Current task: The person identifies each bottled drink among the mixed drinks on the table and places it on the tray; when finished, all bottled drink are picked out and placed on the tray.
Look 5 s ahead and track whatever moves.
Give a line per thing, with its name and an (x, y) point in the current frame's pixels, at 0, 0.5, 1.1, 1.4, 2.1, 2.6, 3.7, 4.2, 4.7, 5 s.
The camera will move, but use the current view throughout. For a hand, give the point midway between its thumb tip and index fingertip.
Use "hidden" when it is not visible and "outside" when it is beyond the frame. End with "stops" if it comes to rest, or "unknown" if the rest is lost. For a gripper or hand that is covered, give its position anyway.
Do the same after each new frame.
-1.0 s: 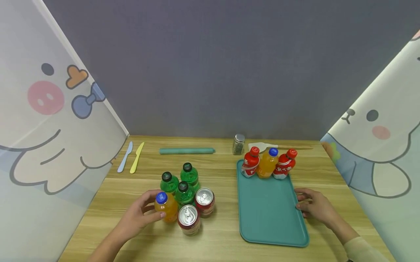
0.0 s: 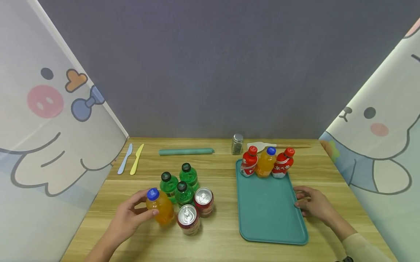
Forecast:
orange soda bottle with blue cap: (160, 207) (149, 189) (177, 163) (204, 152) (253, 153) (278, 165) (289, 184) stops
left hand: (153, 204) (141, 185) (172, 155) (202, 144) (260, 143) (287, 157) (299, 180) (299, 180) (294, 178) (281, 167)

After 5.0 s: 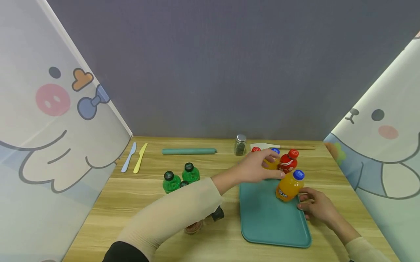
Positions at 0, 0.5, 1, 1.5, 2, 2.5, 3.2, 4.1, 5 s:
green soda bottle with black cap: (171, 183) (171, 183) (171, 183) (171, 183) (171, 183) (168, 187) (171, 183) (167, 173) (198, 150)
left hand: (285, 168) (248, 158) (204, 156) (176, 169) (170, 179) (168, 183) (166, 182) (154, 166) (194, 138)

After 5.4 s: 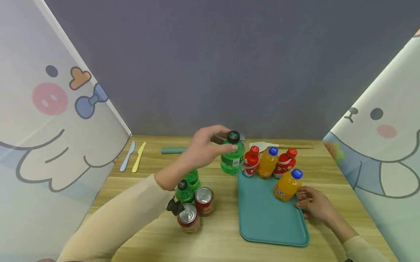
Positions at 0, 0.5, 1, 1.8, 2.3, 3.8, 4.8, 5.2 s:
green soda bottle with black cap: (232, 154) (264, 168) (271, 182) (270, 184) stops
left hand: (236, 144) (273, 159) (282, 174) (280, 178) (277, 179) (220, 168) (184, 190) (184, 192)

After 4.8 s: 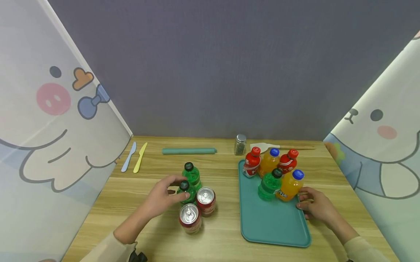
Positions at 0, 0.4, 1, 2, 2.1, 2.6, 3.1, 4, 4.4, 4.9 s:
green soda bottle with black cap: (186, 194) (186, 193) (185, 193) (181, 180) (183, 177) (210, 166) (239, 172) (250, 181) stops
left hand: (186, 191) (186, 192) (184, 192) (177, 173) (179, 171) (211, 159) (245, 164) (258, 176) stops

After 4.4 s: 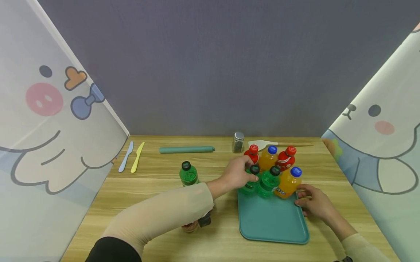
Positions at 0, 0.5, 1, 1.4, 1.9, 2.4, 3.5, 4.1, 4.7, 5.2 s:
green soda bottle with black cap: (188, 175) (188, 175) (188, 175) (188, 175) (188, 175) (188, 175) (188, 178) (186, 173) (194, 162) (227, 173)
left hand: (257, 176) (258, 174) (253, 171) (232, 166) (198, 157) (189, 167) (188, 172) (184, 166) (193, 154) (232, 166)

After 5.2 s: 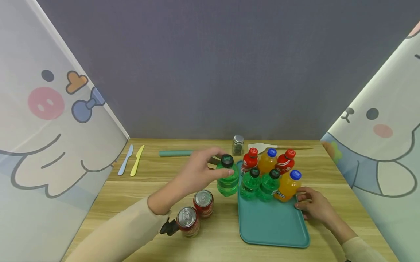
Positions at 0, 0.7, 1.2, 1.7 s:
green soda bottle with black cap: (227, 175) (257, 200) (268, 206) (273, 209)
left hand: (232, 169) (268, 198) (279, 206) (284, 209)

